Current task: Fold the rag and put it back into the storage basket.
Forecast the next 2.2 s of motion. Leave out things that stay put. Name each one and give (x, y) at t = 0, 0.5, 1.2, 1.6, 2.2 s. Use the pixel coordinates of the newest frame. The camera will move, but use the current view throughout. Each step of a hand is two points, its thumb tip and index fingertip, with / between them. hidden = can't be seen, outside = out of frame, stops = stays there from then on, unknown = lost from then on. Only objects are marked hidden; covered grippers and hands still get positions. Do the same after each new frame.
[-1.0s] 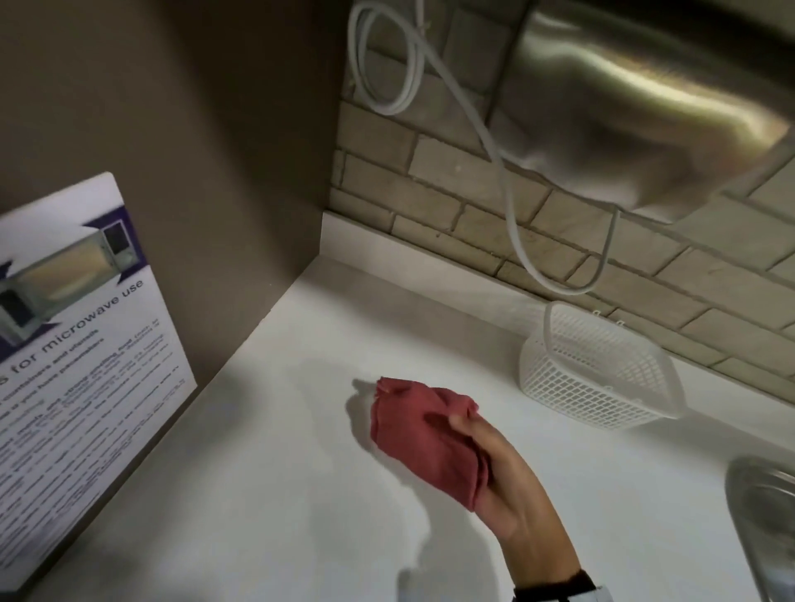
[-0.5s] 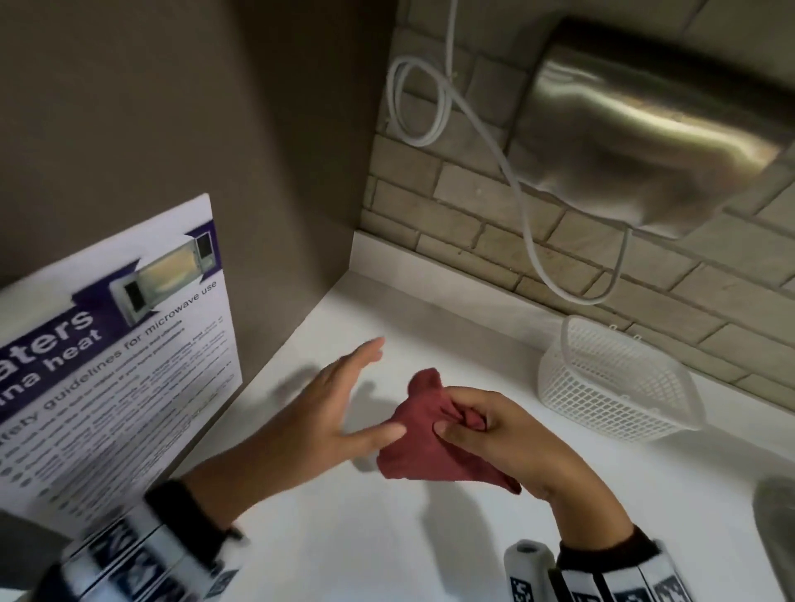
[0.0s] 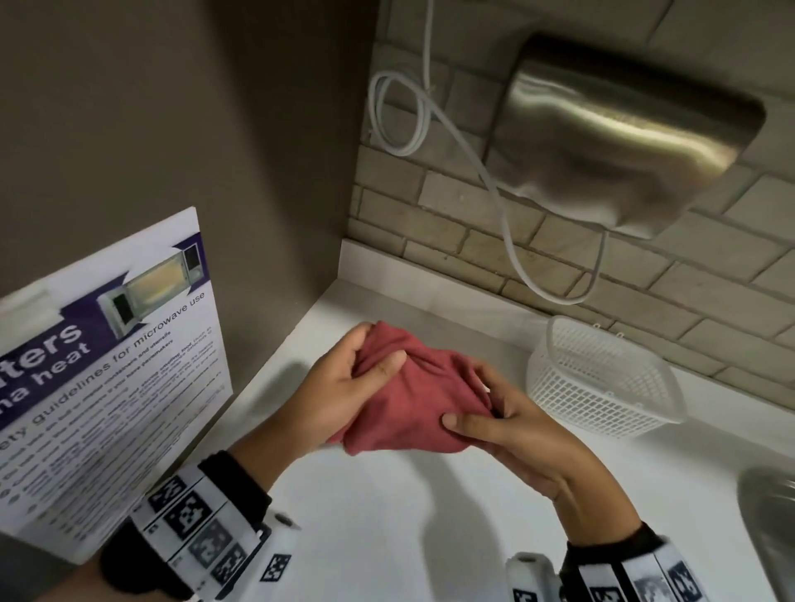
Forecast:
red rag: (416, 395) (415, 394) (437, 431) (426, 405) (413, 430)
left hand: (406, 357)/(403, 344) (375, 340)/(362, 341) (350, 365)/(370, 363) (396, 387)/(399, 355) (356, 336)/(359, 340)
right hand: (440, 427)/(436, 366) (461, 378)/(456, 395) (475, 376)/(481, 343) (458, 401)/(449, 355) (470, 351)/(473, 350)

